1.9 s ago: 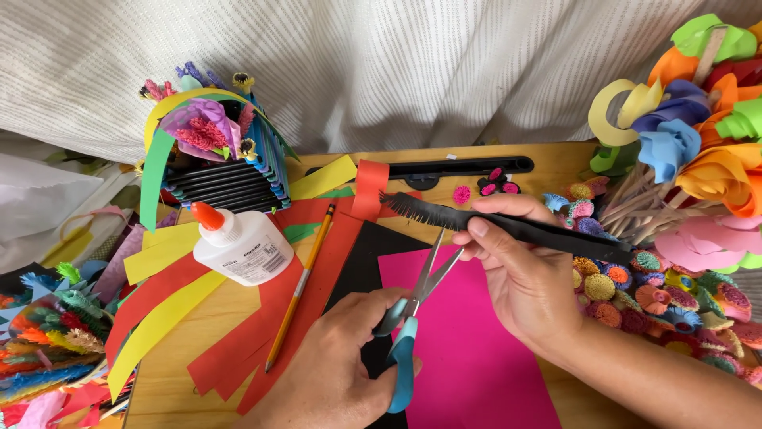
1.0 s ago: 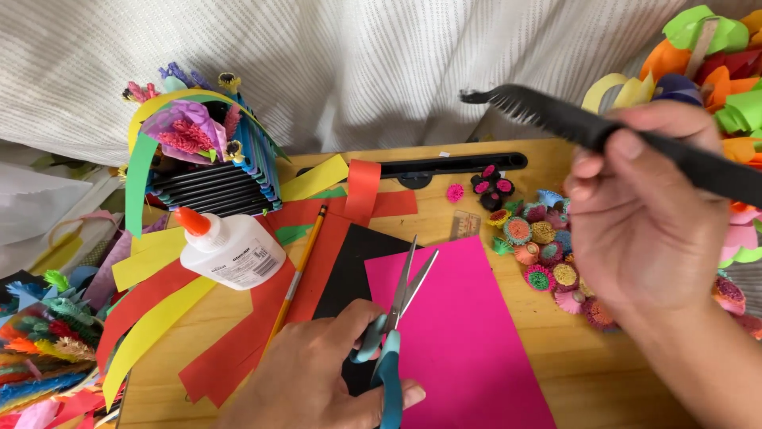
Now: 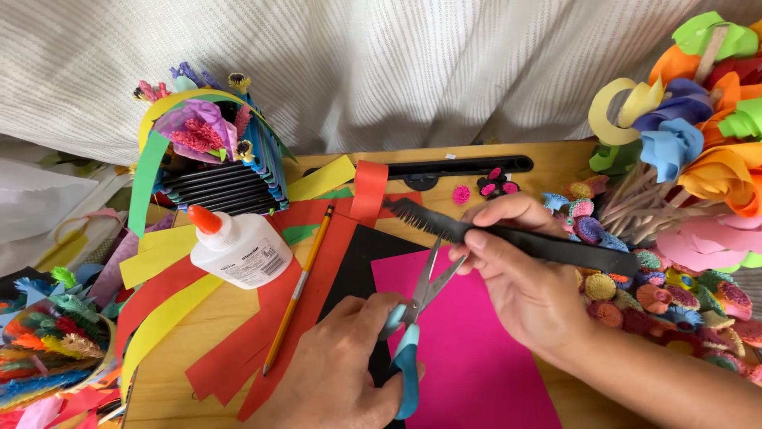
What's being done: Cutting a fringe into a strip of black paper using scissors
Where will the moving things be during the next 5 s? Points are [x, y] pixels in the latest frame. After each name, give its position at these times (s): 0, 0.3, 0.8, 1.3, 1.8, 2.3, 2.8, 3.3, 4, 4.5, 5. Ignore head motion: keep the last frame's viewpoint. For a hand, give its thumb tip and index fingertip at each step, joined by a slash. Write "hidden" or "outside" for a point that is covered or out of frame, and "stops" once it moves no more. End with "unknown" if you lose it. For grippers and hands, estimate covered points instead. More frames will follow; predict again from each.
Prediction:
fringed black paper strip: [510, 241] [480, 257] [476, 269] [479, 272] [475, 268] [473, 273] [471, 273] [468, 273] [467, 273] [474, 264] [468, 269]
left hand: [401, 372]/[405, 320] [402, 370]/[404, 302] [418, 367]/[414, 293] [432, 359]/[412, 292] [438, 364]/[418, 291] [436, 361]/[414, 291] [432, 360]/[419, 294] [427, 361]/[415, 293] [415, 368]/[413, 287] stops
right hand: [474, 240]/[485, 225] [459, 261]/[465, 245] [447, 273]/[454, 260] [447, 276]/[453, 262] [450, 275]/[458, 256] [444, 281]/[452, 264] [442, 281]/[452, 267] [440, 282]/[446, 270] [443, 281]/[449, 267] [449, 274]/[453, 257] [445, 278]/[451, 264]

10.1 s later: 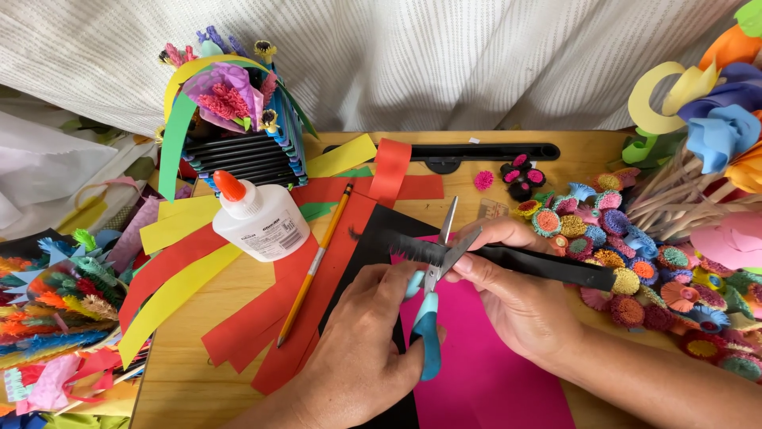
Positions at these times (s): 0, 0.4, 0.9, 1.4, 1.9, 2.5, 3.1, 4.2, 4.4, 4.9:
fringed black paper strip: [486, 256] [497, 244] [501, 243] [494, 252] [486, 253] [486, 253] [492, 245] [502, 242] [507, 241] [518, 236]
right hand: [460, 263]/[468, 252] [473, 256]/[478, 238] [475, 253]/[477, 237] [464, 261]/[473, 246] [460, 262]/[466, 248] [461, 260]/[469, 249] [471, 256]/[473, 239] [472, 251]/[482, 236] [476, 249]/[486, 231] [489, 233]/[485, 222]

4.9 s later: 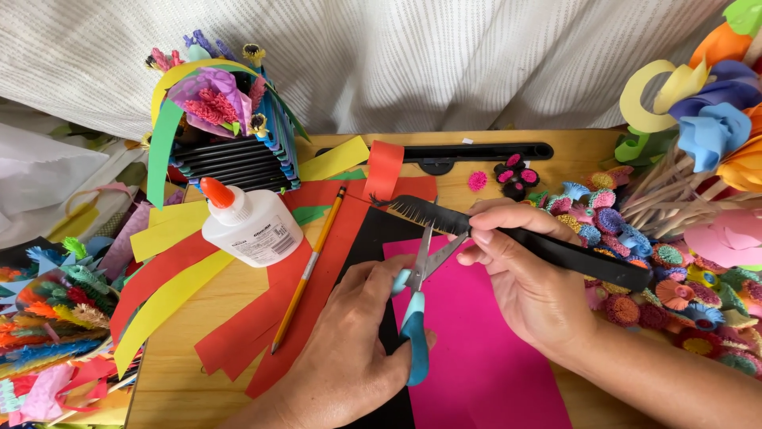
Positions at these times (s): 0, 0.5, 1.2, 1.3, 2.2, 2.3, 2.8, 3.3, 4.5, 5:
blue-handled scissors: [416, 280] [416, 279] [418, 281] [422, 285] [429, 289] [428, 289] [427, 286] stops
fringed black paper strip: [512, 237] [514, 241] [512, 246] [512, 246] [497, 253] [496, 254] [493, 258] [491, 261] [482, 263] [481, 263]
right hand: [482, 235]/[478, 224] [473, 247]/[480, 231] [469, 253]/[476, 237] [469, 255]/[477, 236] [458, 260]/[467, 238] [457, 263]/[463, 236] [458, 268]/[455, 240] [452, 273]/[452, 247] [446, 271]/[448, 254] [446, 271]/[447, 254]

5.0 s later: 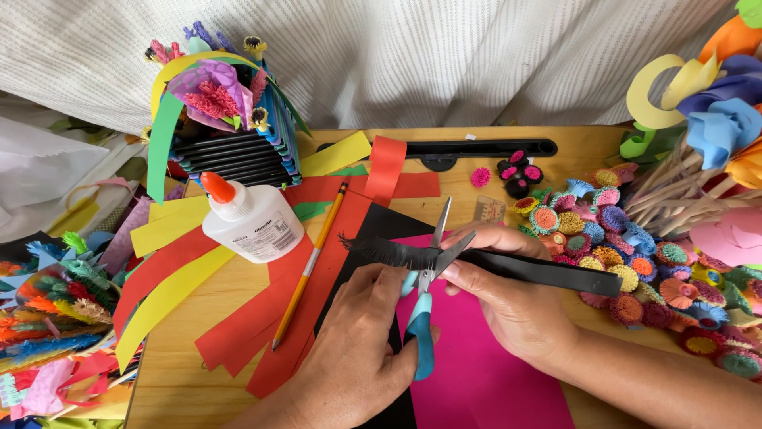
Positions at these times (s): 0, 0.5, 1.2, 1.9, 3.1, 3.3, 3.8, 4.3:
fringed black paper strip: [483, 261] [491, 260] [497, 242] [493, 245] [490, 249] [490, 248] [495, 248] [496, 248]
left hand: [418, 339]/[422, 273] [421, 337]/[410, 266] [434, 341]/[418, 263] [442, 342]/[426, 265] [437, 344]/[435, 277] [434, 345]/[435, 276] [427, 347]/[433, 286] [421, 348]/[431, 290]
right hand: [448, 269]/[450, 252] [455, 269]/[464, 244] [472, 253]/[477, 228] stops

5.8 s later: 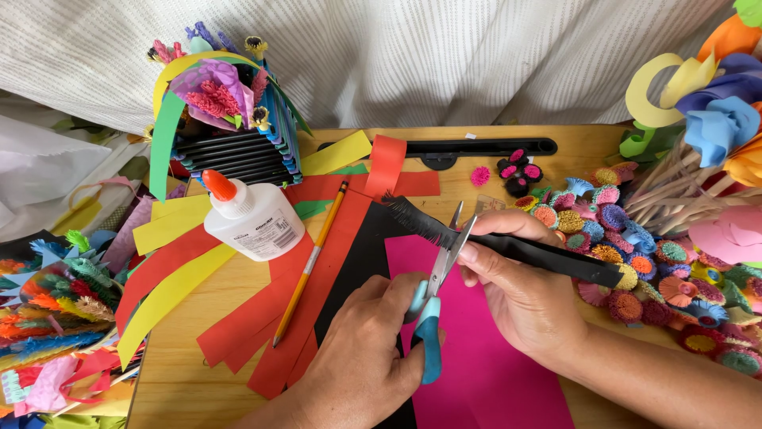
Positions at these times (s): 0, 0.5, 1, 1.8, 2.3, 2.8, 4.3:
left hand: [419, 348]/[430, 298] [414, 346]/[427, 295] [427, 354]/[430, 300] [414, 350]/[423, 311] [422, 353]/[426, 306] [412, 352]/[423, 312] [421, 353]/[428, 307]

